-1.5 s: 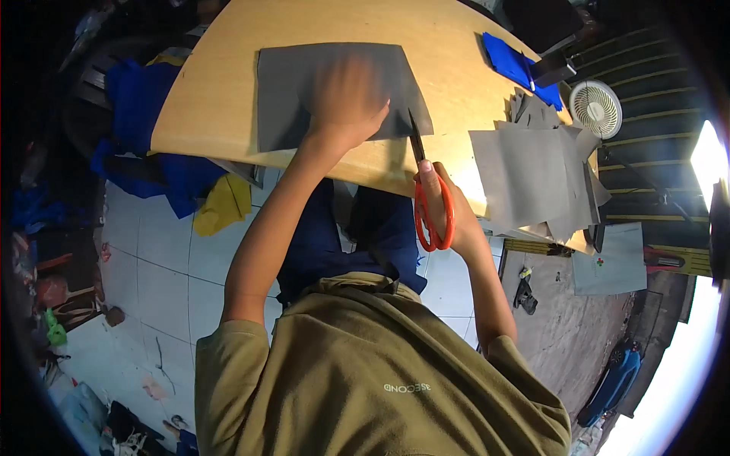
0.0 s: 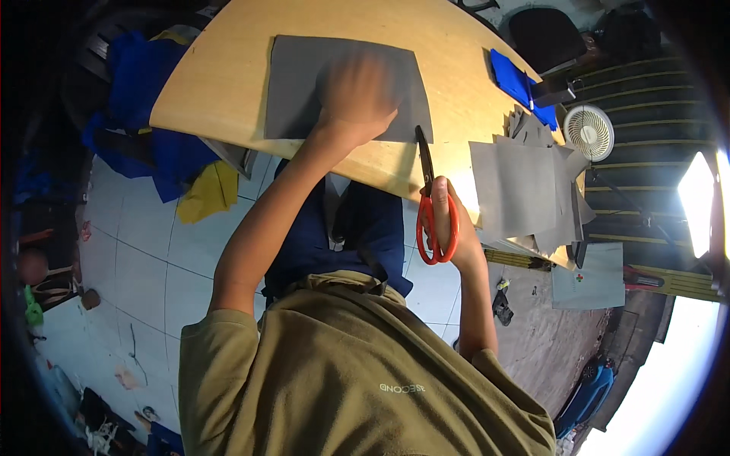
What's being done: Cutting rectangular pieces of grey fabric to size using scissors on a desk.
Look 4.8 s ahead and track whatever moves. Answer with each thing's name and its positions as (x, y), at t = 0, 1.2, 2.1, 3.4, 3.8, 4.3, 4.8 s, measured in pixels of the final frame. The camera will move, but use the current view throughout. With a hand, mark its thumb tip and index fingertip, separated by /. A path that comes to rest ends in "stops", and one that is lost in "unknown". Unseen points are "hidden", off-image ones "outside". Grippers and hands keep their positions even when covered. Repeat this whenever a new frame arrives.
orange-handled scissors: (432, 196) (426, 170) (427, 169) (430, 164) stops
right hand: (438, 177)/(430, 203) (424, 145)/(419, 175) (424, 149)/(424, 173) (428, 133)/(422, 167) (424, 130)/(423, 157) (434, 131)/(424, 168) (443, 126)/(427, 168)

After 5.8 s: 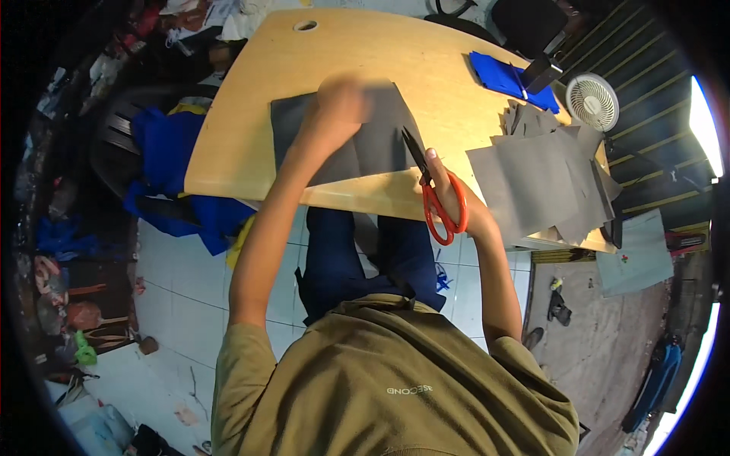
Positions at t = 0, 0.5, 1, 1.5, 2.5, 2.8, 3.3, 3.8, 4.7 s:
orange-handled scissors: (432, 186) (451, 205) (458, 229) (457, 225) (520, 173) (522, 181) (524, 185) (535, 192) (545, 183)
grey fabric sheet: (346, 135) (340, 144) (358, 143) (380, 142) (468, 82) (445, 80) (437, 100) (437, 107) (444, 133)
left hand: (366, 98)/(357, 69) (356, 108)/(343, 90) (372, 109)/(379, 85) (395, 113)/(408, 79) (598, 65)/outside (567, 50)/outside unknown
right hand: (431, 150)/(427, 194) (469, 189)/(445, 212) (463, 233)/(449, 230) (452, 235)/(447, 221) (503, 202)/(497, 155) (503, 218)/(503, 156) (495, 223)/(500, 168) (520, 253)/(507, 158) (522, 231)/(522, 154)

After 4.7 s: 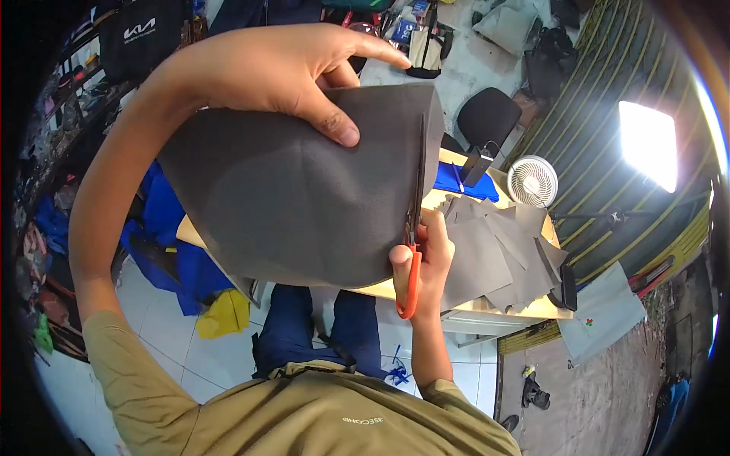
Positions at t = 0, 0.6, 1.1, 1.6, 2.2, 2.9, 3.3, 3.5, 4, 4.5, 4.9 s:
orange-handled scissors: (412, 230) (417, 228) (421, 228) (425, 232) (467, 204) (418, 164) (409, 147) (400, 150) (369, 219) (355, 301) (416, 381)
grey fabric sheet: (306, 188) (310, 198) (312, 213) (313, 222) (319, 211) (286, 194) (292, 185) (273, 178) (251, 193) (292, 221) (297, 223)
grey fabric offcut strip: (432, 148) (437, 146) (439, 160) (440, 166) hidden hidden hidden hidden (336, 244) (383, 268) (358, 350)
left hand: (347, 149)/(403, 68) (359, 161)/(412, 78) (364, 175)/(419, 91) (368, 187)/(424, 105) (348, 178)/(421, 87) (319, 143)/(364, 56) (303, 86)/(266, 90) (299, 77)/(267, 75) (278, 137)/(266, 135) (317, 183)/(305, 185) (311, 187)/(312, 171)
right hand: (376, 255)/(405, 218) (378, 252)/(408, 216) (385, 253)/(410, 214) (386, 245)/(416, 221) (420, 226)/(446, 177) (366, 175)/(401, 126) (358, 156)/(390, 113) (356, 162)/(385, 125) (353, 226)/(373, 211) (364, 311)/(365, 293) (418, 389)/(423, 373)

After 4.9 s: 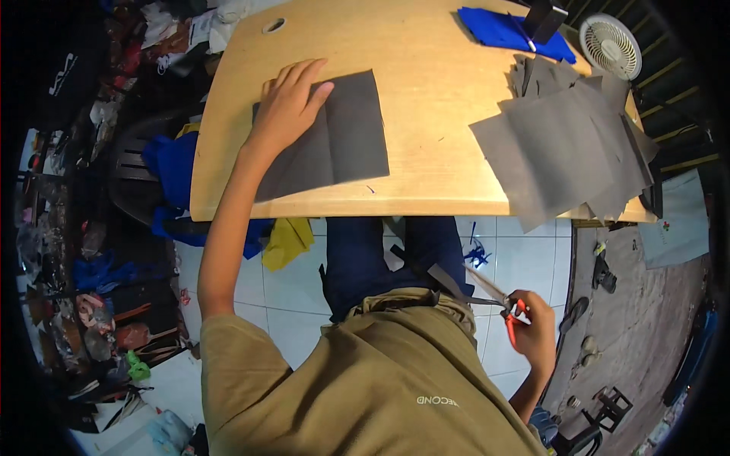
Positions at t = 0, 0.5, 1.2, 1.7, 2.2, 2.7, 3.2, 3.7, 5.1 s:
orange-handled scissors: (505, 306) (450, 136) (398, 103) (399, 93) (396, 100) (455, 194) (423, 258) (391, 264) (395, 235)
left hand: (326, 86)/(319, 64) (236, 172)/(240, 167) (244, 177)/(247, 174) (247, 161)/(252, 158) (258, 187)/(253, 183) (368, 121)/(366, 91) (374, 135)/(363, 93) (376, 131)/(364, 92) (375, 128)/(365, 90)
right hand: (507, 314)/(514, 297) (459, 154)/(461, 126) (402, 115)/(401, 91) (402, 104)/(402, 84) (400, 114)/(399, 90) (433, 212)/(450, 178) (405, 286)/(413, 254) (371, 267)/(397, 254) (375, 235)/(397, 238)

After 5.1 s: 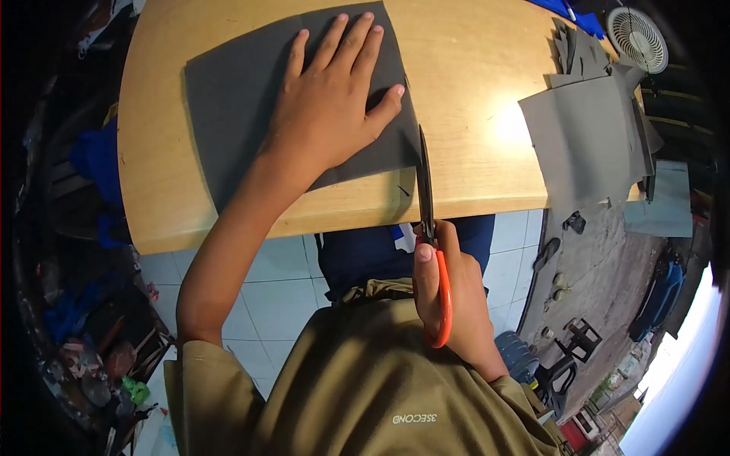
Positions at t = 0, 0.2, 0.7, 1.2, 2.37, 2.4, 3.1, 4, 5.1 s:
orange-handled scissors: (430, 239) (433, 240) (436, 235) (443, 238) (445, 218) (445, 218) (475, 223) (457, 226) (446, 192)
right hand: (411, 246)/(426, 236) (415, 242)/(429, 236) (421, 240)/(433, 242) (431, 244)/(438, 237) (440, 209)/(447, 223) (441, 208)/(448, 223) (479, 213)/(467, 224) (458, 213)/(460, 234) (435, 179)/(444, 194)

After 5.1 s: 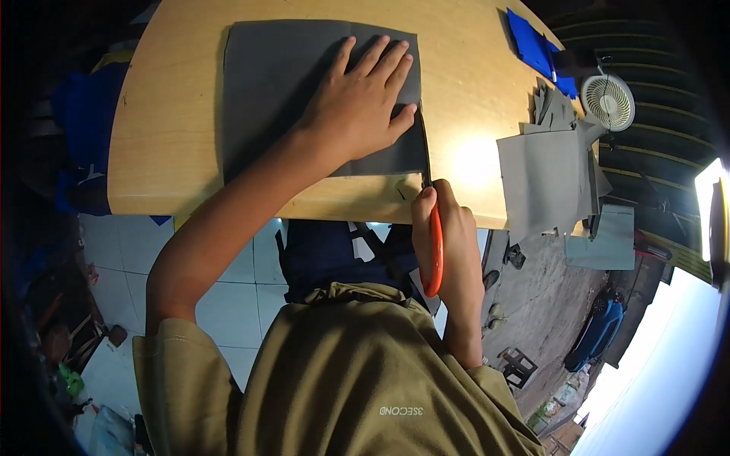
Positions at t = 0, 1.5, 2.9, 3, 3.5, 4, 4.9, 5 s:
orange-handled scissors: (430, 203) (439, 192) (439, 195) (440, 195) (444, 186) (438, 168) (431, 175) (430, 181)
right hand: (423, 190)/(427, 205) (437, 176)/(436, 194) (435, 179)/(437, 195) (433, 178)/(438, 196) (441, 161)/(441, 191) (429, 150)/(440, 175) (433, 161)/(430, 176) (431, 167)/(426, 180)

